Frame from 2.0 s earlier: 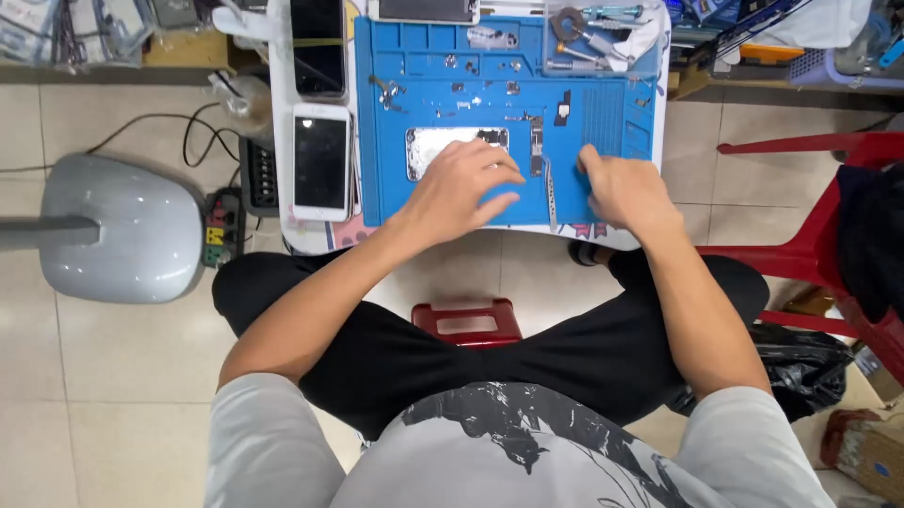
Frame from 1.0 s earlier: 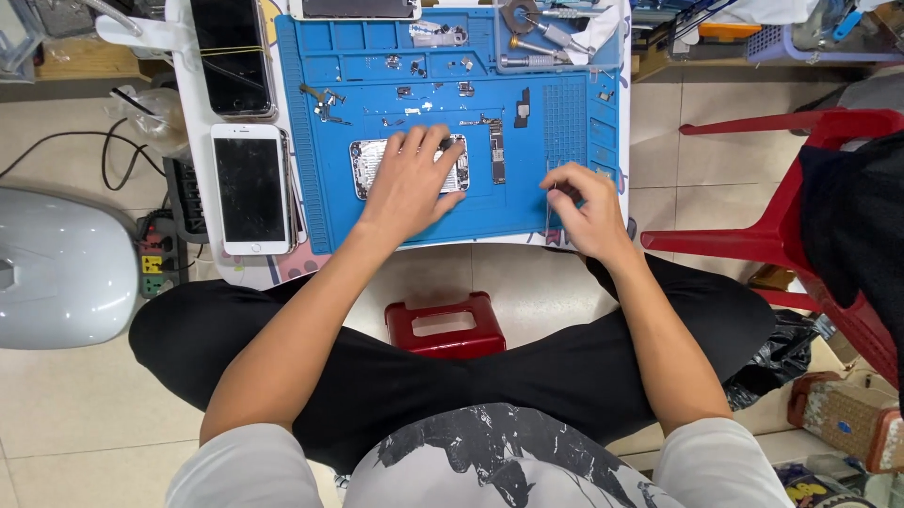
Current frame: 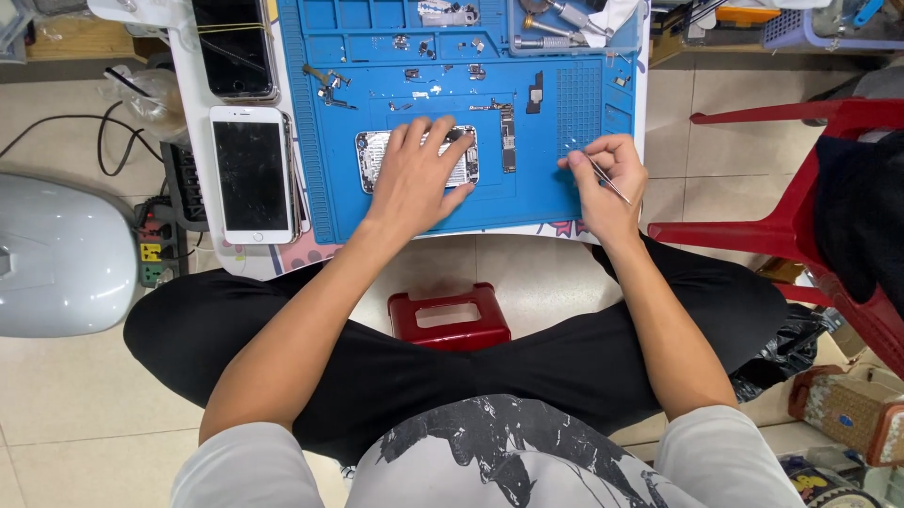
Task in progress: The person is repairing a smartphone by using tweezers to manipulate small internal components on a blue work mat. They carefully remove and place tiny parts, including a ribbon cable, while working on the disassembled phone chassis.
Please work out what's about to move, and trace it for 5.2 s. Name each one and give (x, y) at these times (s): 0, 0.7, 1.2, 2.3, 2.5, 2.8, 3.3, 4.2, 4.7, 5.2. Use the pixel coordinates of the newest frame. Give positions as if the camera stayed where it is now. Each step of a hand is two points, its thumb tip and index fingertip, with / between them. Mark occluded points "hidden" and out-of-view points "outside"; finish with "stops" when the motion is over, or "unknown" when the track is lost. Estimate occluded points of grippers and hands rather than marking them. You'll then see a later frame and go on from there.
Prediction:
curved metal tweezers: (599, 172) (593, 161) (592, 162) (519, 151) (518, 148) (549, 128) (540, 149) (535, 157) stops
left hand: (469, 186)/(467, 141) (469, 186)/(468, 141) (470, 185)/(468, 141) (464, 163)/(460, 164) (463, 163)/(457, 168) (467, 139)/(464, 144) (467, 134)/(470, 131) (471, 136)/(473, 135) stops
right hand: (573, 152)/(585, 150) (564, 153)/(566, 152) (564, 151)/(563, 151) (487, 154)/(486, 158) (486, 153)/(486, 156) (520, 122)/(522, 117) (506, 138)/(514, 137) (508, 145)/(505, 143) (502, 150)/(500, 146) (498, 150)/(496, 144)

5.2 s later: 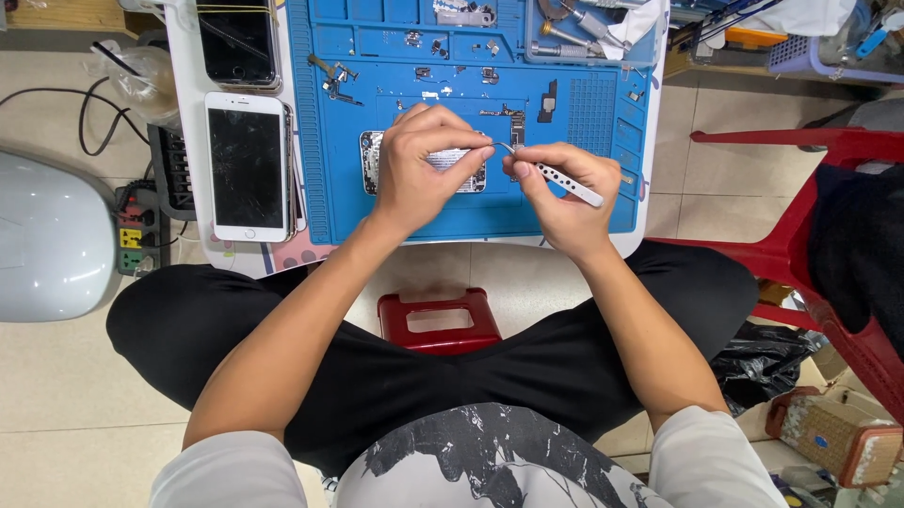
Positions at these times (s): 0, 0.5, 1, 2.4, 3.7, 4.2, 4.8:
curved metal tweezers: (555, 175) (549, 165) (551, 149) (529, 143) stops
left hand: (488, 148)/(491, 146) (485, 150)/(490, 144) (472, 158)/(477, 139) (475, 162)/(481, 142) stops
right hand: (515, 161)/(514, 155) (510, 153)/(509, 145) (515, 136)/(510, 137) (504, 131)/(498, 139) stops

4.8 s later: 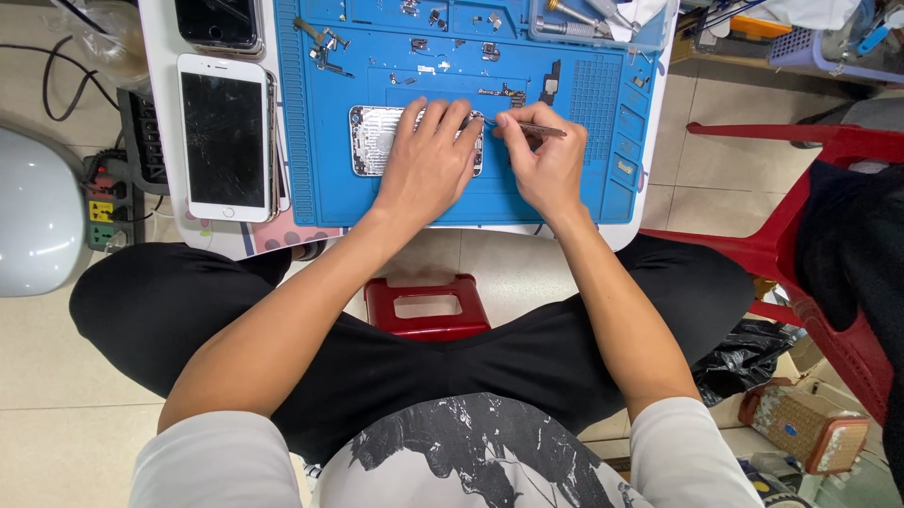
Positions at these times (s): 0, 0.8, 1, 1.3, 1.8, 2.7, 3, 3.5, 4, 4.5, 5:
curved metal tweezers: (530, 127) (536, 128) (587, 117) (648, 109) (611, 164) (588, 144) stops
silver precision screwdriver: (605, 7) (605, 7) (605, 7) (605, 7) (605, 7) outside (635, 9) (530, 100) (516, 95) (513, 94) (505, 91)
left hand: (471, 148)/(477, 125) (471, 148)/(477, 125) (471, 147)/(476, 116) (471, 148)/(476, 116) (471, 190)/(474, 127) (478, 177)/(474, 116) stops
right hand: (500, 109)/(496, 123) (506, 110)/(501, 119) (559, 96)/(557, 100) (620, 144)/(620, 113) (596, 179)/(591, 168) (607, 4)/outside (614, 13)/(621, 3) (513, 94)/(507, 101) (498, 93)/(499, 96) (496, 94)/(498, 97) (480, 91)/(483, 74)

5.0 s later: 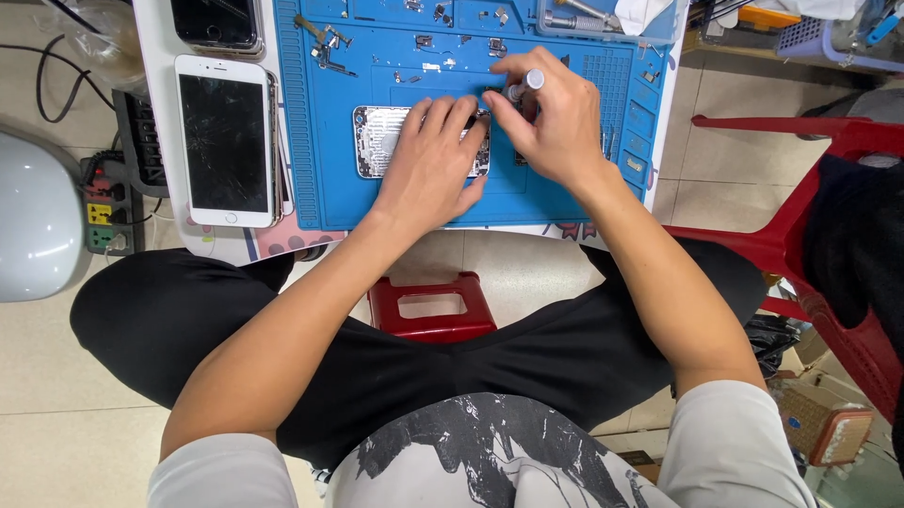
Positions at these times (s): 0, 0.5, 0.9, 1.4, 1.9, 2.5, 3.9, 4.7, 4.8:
curved metal tweezers: (609, 144) (609, 144) (609, 144) (609, 144) (609, 144) (609, 144) (609, 144) (626, 180) (638, 180)
silver precision screwdriver: (517, 92) (506, 92) (504, 93) (500, 95) (502, 95) (499, 97) (634, 14) hidden hidden
right hand: (490, 91)/(494, 74) (516, 77)/(496, 71) (512, 80)/(496, 78) (504, 89)/(495, 67) (509, 77)/(495, 69) (502, 78)/(490, 68) (652, 7)/outside (603, 174)/(597, 167) (615, 169)/(591, 169)

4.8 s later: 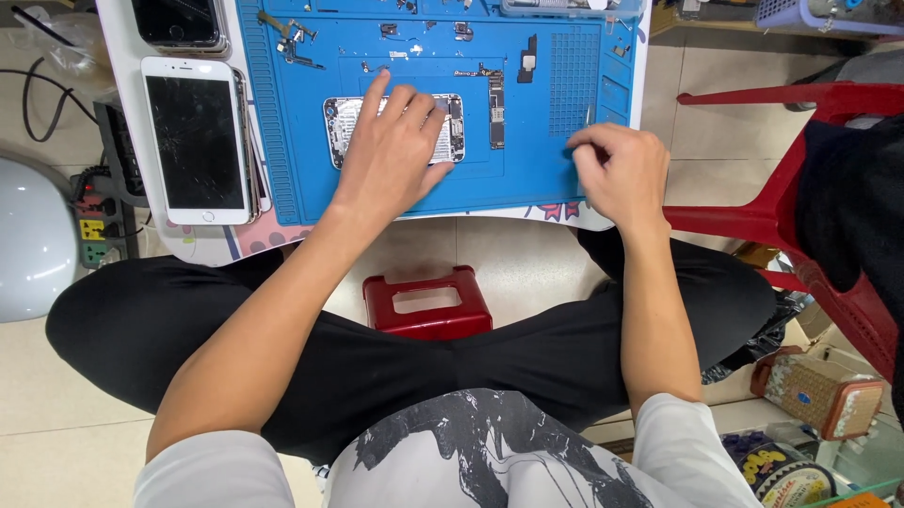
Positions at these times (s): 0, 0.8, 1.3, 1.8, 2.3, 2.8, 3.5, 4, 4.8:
curved metal tweezers: (586, 141) (576, 128) (574, 130) (566, 131) (544, 129) (528, 127) (537, 145) (533, 155) (524, 161)
left hand: (455, 165)/(438, 108) (459, 172)/(446, 101) (458, 164)/(445, 103) (457, 164)/(445, 102) (458, 157)/(460, 119) (462, 142)/(465, 149) (467, 126)/(463, 125) stops
right hand: (590, 148)/(568, 150) (556, 135)/(563, 129) (550, 123)/(546, 128) (546, 125)/(545, 125) (521, 125)/(512, 137) (502, 126)/(496, 136) (506, 141)/(512, 123) (500, 148)/(500, 142) (494, 149)/(494, 148)

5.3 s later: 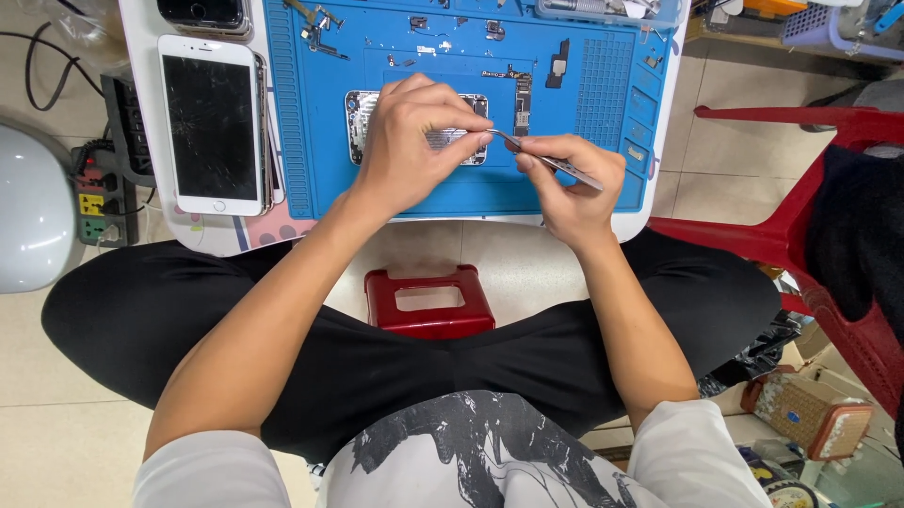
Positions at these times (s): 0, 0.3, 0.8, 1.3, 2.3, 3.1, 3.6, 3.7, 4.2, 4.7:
curved metal tweezers: (554, 162) (556, 136) (534, 119) (526, 115) (520, 119) (533, 115) (538, 117) (542, 114) (562, 142) (556, 147)
left hand: (493, 135)/(491, 128) (484, 124)/(482, 110) (470, 145)/(469, 116) (471, 144)/(470, 109) (469, 146)/(466, 115) (469, 131)/(465, 114) (474, 121)/(473, 116) (471, 118)/(471, 116) (482, 112)/(482, 106) (484, 114)/(483, 107)
right hand: (521, 151)/(522, 143) (524, 129)/(526, 127) (504, 113)/(504, 113) (500, 111)/(502, 110) (495, 114)/(496, 113) (504, 111)/(502, 111) (509, 116)/(503, 118) (514, 114)/(510, 114) (528, 129)/(527, 126) (520, 132)/(515, 132)

